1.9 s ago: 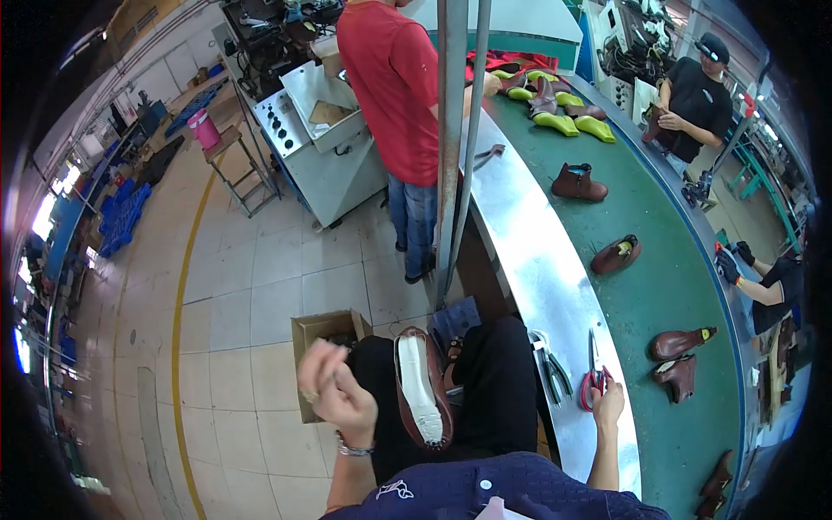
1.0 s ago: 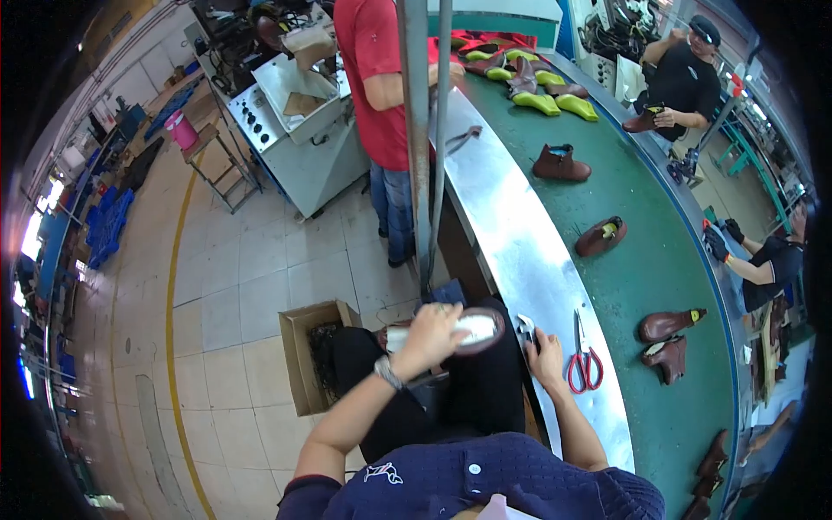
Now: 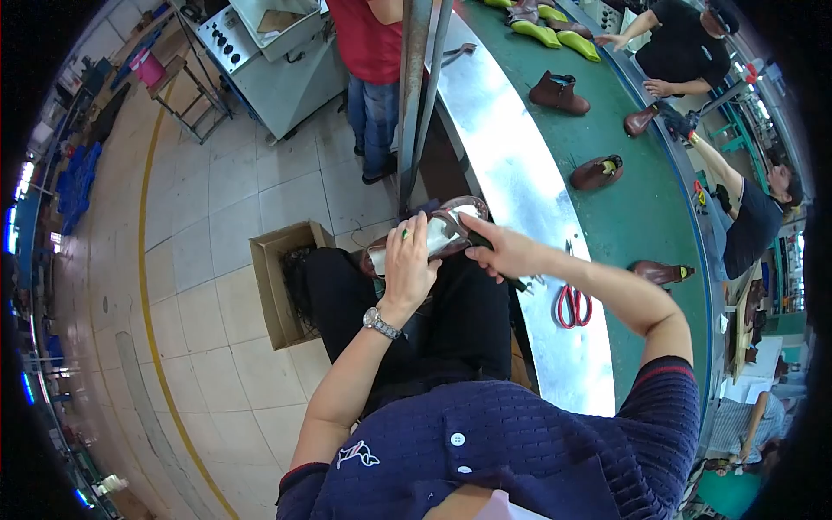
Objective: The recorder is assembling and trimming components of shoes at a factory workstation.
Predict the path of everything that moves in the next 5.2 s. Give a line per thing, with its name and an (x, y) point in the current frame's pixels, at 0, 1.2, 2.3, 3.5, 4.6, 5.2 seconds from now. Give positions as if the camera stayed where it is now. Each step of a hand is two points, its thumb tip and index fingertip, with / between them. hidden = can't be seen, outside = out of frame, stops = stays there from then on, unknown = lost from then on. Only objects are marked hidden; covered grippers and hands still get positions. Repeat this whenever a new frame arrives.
green-handled lasting pliers: (478, 243) (468, 214) (436, 234) (454, 236) (413, 293) (375, 252)
brown leather ankle boot: (429, 238) (422, 238) (423, 231) (417, 266) (393, 288) (388, 289)
left hand: (433, 260)/(421, 211) (428, 251)/(425, 221) (406, 256)/(398, 224) (412, 297)/(349, 238) (366, 269)/(372, 247) (372, 276)/(370, 252)
right hand: (471, 254)/(460, 217) (467, 224)/(447, 170) (446, 247)/(416, 200) (459, 254)/(436, 202) (422, 310)/(392, 281) (397, 267)/(351, 240)

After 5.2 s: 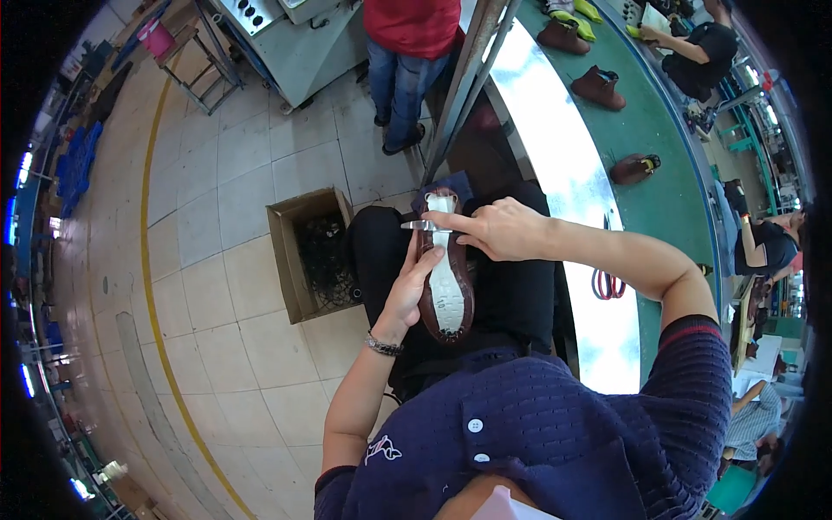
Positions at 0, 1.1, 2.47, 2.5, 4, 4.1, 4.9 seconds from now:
green-handled lasting pliers: (435, 226) (433, 264) (531, 316) (531, 317) (586, 254) stops
brown leather ankle boot: (445, 265) (442, 263) (472, 283) (473, 286) (490, 316) (490, 316) (478, 283)
left hand: (438, 252)/(428, 226) (446, 281)/(433, 254) (482, 333)/(445, 249) (482, 336)/(447, 254) (495, 306)/(478, 271) (495, 306)/(479, 277) (479, 258)/(476, 254)
right hand: (470, 244)/(425, 212) (467, 277)/(422, 243) (521, 314)/(513, 306) (518, 313)/(509, 309) (492, 292)/(480, 281) (494, 295)/(481, 288) (489, 239)/(478, 233)

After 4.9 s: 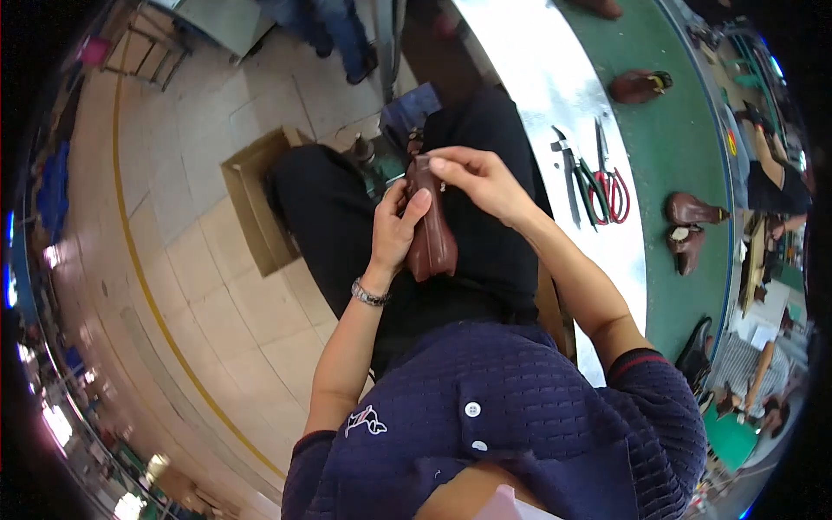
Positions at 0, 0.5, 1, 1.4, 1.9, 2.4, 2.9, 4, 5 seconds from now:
brown leather ankle boot: (430, 224) (432, 225) (430, 239) (441, 274) (455, 252) (456, 256) (457, 267) (463, 249) (510, 178)
left hand: (425, 192)/(426, 185) (427, 195)/(432, 190) (422, 216)/(425, 197) (382, 202)/(451, 225) (405, 166)/(474, 211) (433, 187)/(448, 223) (483, 245)/(473, 216) (485, 212)/(462, 184) (495, 262)/(556, 226)
right hand: (435, 166)/(425, 159) (441, 278)/(449, 199) (435, 295)/(445, 221) (463, 333)/(473, 249) (484, 249)/(487, 189) (497, 265)/(503, 186) (487, 240)/(487, 219) (462, 178)/(465, 182) (567, 84)/(533, 72)

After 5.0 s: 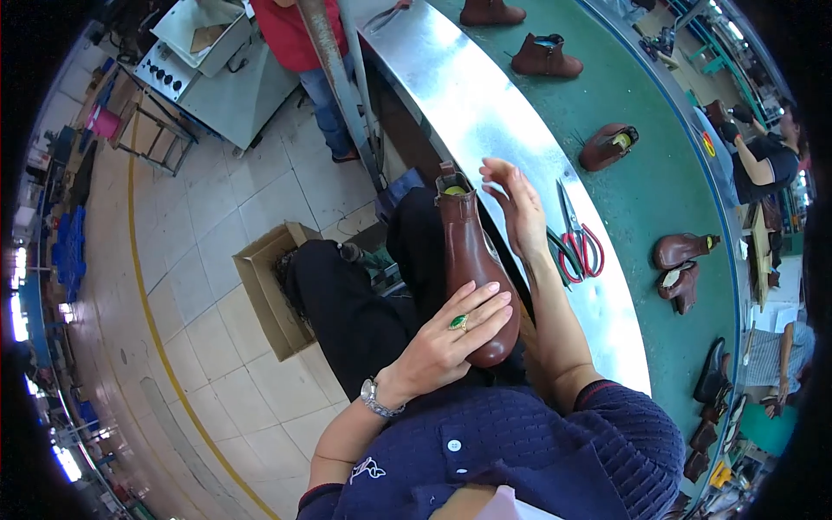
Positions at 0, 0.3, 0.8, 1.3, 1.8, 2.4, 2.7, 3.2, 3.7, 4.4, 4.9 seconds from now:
green-handled lasting pliers: (562, 251) (562, 251) (562, 251) (562, 251) (562, 251) (562, 251) (562, 251) (539, 219) (481, 229) (370, 218) (372, 232)
brown leather ankle boot: (474, 270) (487, 268) (636, 216) (653, 210) stops
brown leather ankle boot: (607, 147) (607, 147) (607, 147) (613, 153) (518, 266) (391, 282) (401, 280) (332, 297) (363, 280) stops
left hand: (466, 347)/(510, 311) (482, 345)/(526, 322) (491, 316)/(512, 284) (464, 322)/(471, 293) (479, 332)/(482, 235) (420, 333)/(367, 261) (425, 332)/(379, 261) (303, 289)/(311, 274) (343, 254)/(344, 242) (334, 217)/(341, 202) (331, 219)/(337, 204)
right hand: (515, 170)/(486, 164) (525, 258)/(492, 242) (644, 217)/(657, 225) (610, 152)/(615, 154) (549, 199)/(572, 226) (447, 237)/(428, 232) (443, 267)/(427, 249) (543, 235)/(551, 212) (475, 230)/(467, 213) (370, 227)/(370, 204) (372, 246)/(370, 212)

